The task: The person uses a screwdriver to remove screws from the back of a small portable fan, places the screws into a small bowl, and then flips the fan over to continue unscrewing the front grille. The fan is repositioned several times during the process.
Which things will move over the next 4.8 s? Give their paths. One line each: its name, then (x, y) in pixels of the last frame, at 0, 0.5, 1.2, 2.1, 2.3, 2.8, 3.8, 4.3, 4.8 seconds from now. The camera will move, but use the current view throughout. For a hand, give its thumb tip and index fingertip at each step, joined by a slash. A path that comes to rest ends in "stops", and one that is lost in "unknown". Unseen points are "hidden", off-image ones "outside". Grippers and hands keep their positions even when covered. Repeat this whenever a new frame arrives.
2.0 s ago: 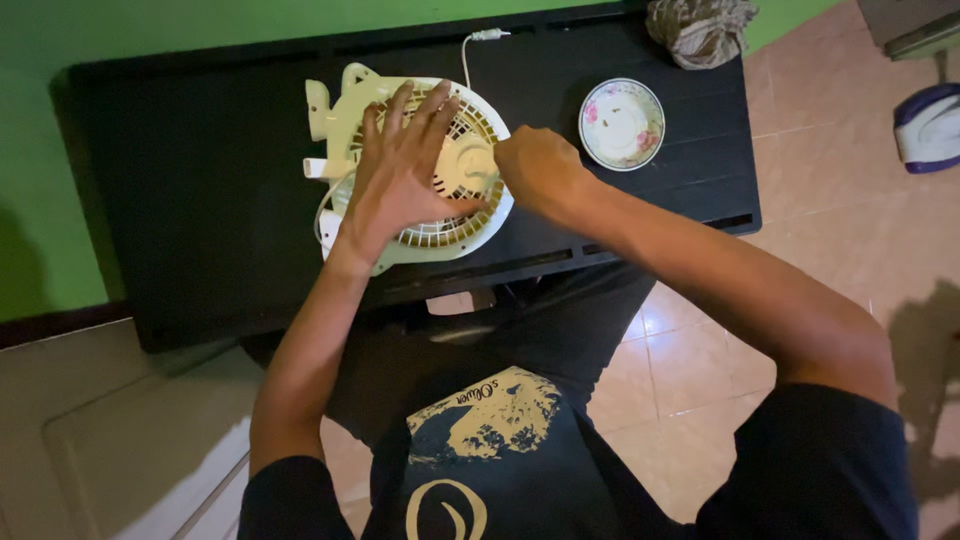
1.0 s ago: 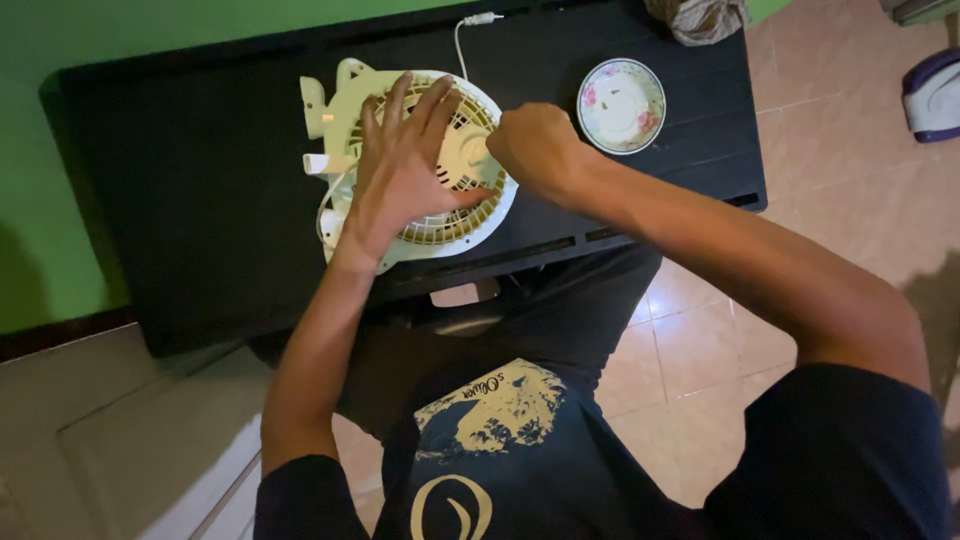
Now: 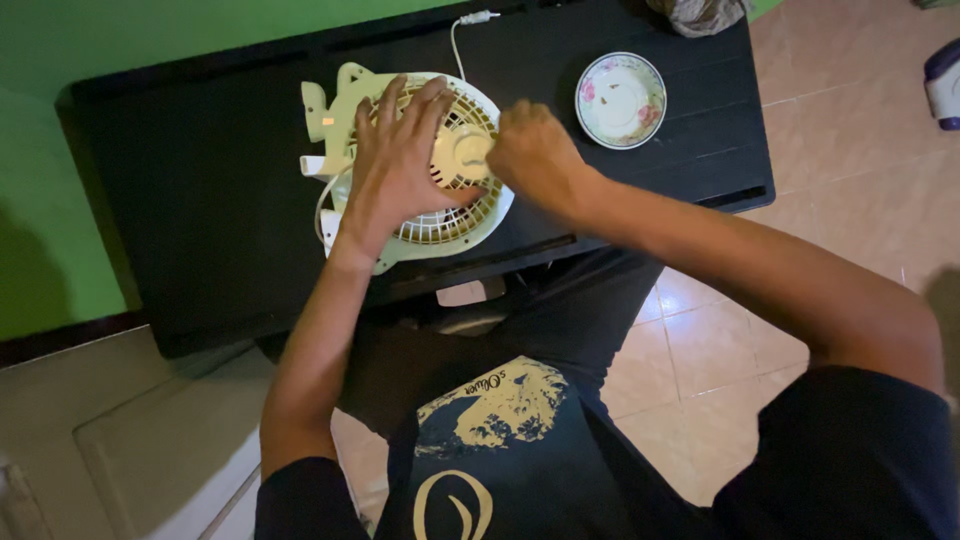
right hand: (510, 163)/(518, 156) (516, 160)/(521, 152) (526, 152)/(531, 143) (516, 160)/(520, 153) (529, 157)/(526, 147) (526, 149)/(527, 139) stops

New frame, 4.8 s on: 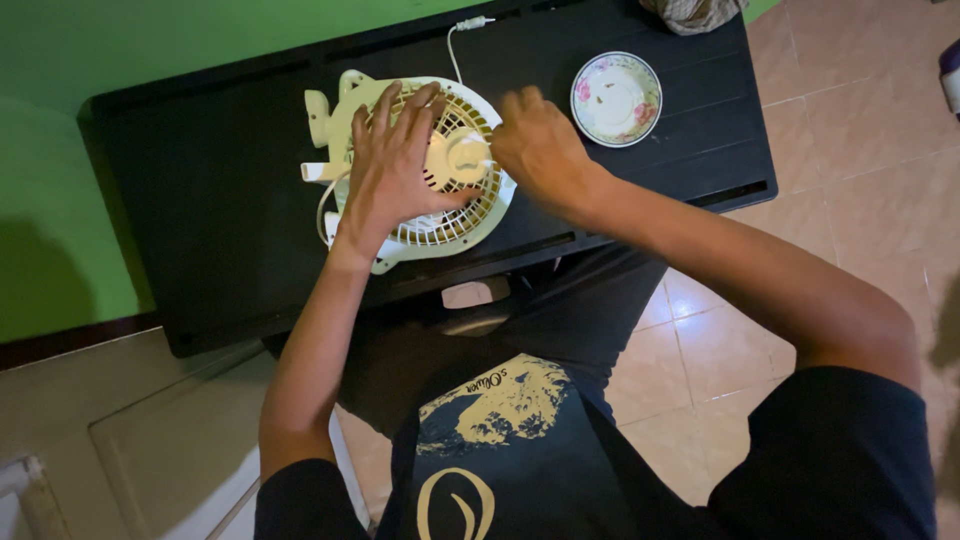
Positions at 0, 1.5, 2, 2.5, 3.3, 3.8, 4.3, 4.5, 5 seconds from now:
brown-handled screwdriver: hidden hidden (571, 124) (541, 137) hidden hidden (529, 138) stops
right hand: (512, 150)/(517, 139) (535, 157)/(535, 150) (584, 139)/(580, 125) (531, 166)/(536, 146) (507, 169)/(513, 149) (501, 168)/(503, 146) (510, 168)/(511, 163) (507, 173)/(513, 162) (607, 106)/(613, 99)

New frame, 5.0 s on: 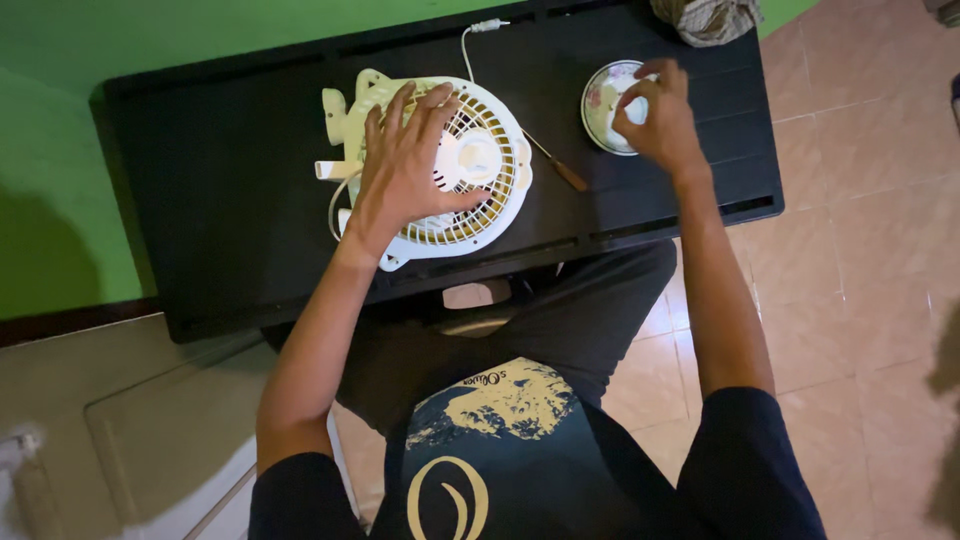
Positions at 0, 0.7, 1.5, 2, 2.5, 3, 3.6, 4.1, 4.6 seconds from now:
small white portable fan: (437, 168) (441, 170) (433, 161) (432, 163) (427, 164) (426, 160) stops
brown-handled screwdriver: (555, 162) (555, 162) (520, 128) (344, 215) (290, 225) hidden hidden hidden hidden
left hand: (484, 202)/(451, 99) (486, 199)/(448, 96) (498, 174)/(439, 86) (505, 166)/(433, 84) stops
right hand: (622, 113)/(628, 107) (647, 111)/(651, 106) (601, 160)/(603, 149) (537, 219)/(551, 214) (535, 220)/(529, 216) (516, 238)/(512, 227) (511, 227)/(506, 222) (518, 235)/(510, 222) (502, 236)/(506, 232)

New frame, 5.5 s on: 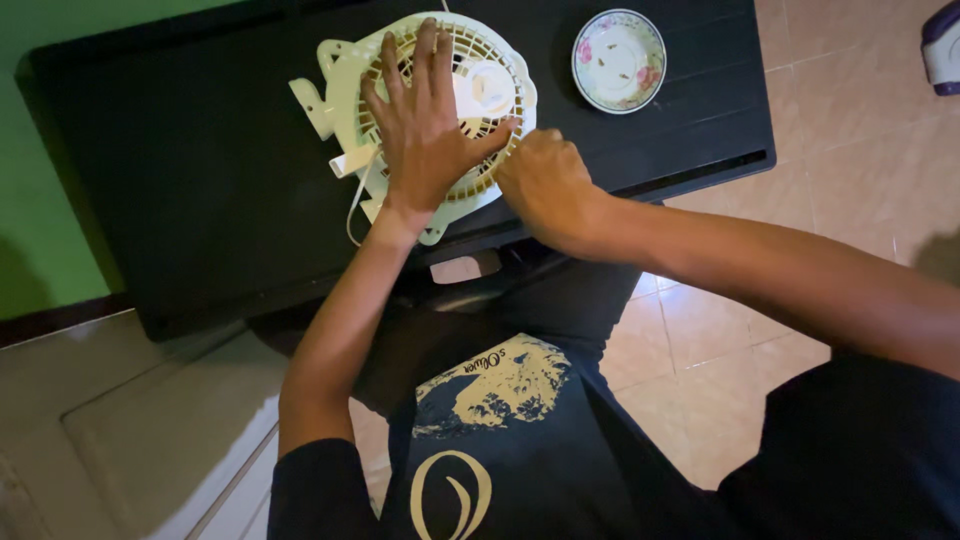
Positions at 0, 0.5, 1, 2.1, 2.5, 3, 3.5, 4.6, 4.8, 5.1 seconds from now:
left hand: (520, 119)/(439, 37) (519, 122)/(439, 35) (520, 122)/(441, 35) (518, 117)/(439, 33) (519, 122)/(439, 34) (518, 119)/(440, 38) (517, 121)/(437, 37) (515, 118)/(441, 35) (517, 116)/(438, 37) (492, 97)/(436, 36)
right hand: (527, 180)/(530, 172) (524, 205)/(530, 195) (522, 198)/(521, 195) (524, 184)/(523, 171) (531, 196)/(533, 190) (518, 184)/(517, 173) (524, 181)/(524, 170) (517, 187)/(519, 173) (521, 177)/(528, 166) (518, 188)/(519, 180)

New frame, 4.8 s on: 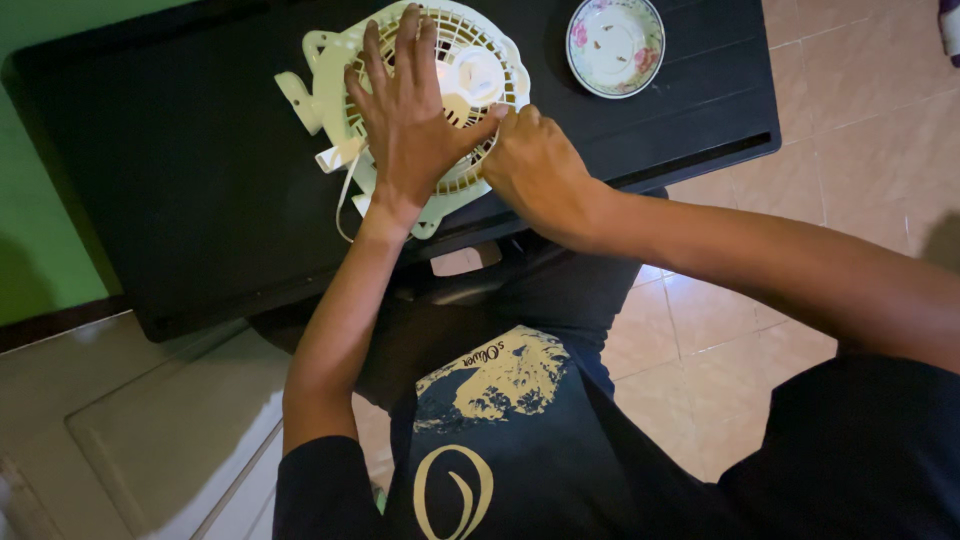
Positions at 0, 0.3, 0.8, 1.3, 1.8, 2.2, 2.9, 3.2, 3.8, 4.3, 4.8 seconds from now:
left hand: (505, 105)/(423, 25) (480, 86)/(421, 25) stops
right hand: (510, 166)/(517, 156) (508, 178)/(508, 170) (497, 174)/(497, 164) (506, 174)/(509, 163) (516, 169)/(521, 167) (499, 177)/(500, 168) (504, 176)/(505, 167) (492, 181)/(497, 172) (503, 176)/(505, 169) (505, 175)/(510, 167) (514, 175)/(518, 170)

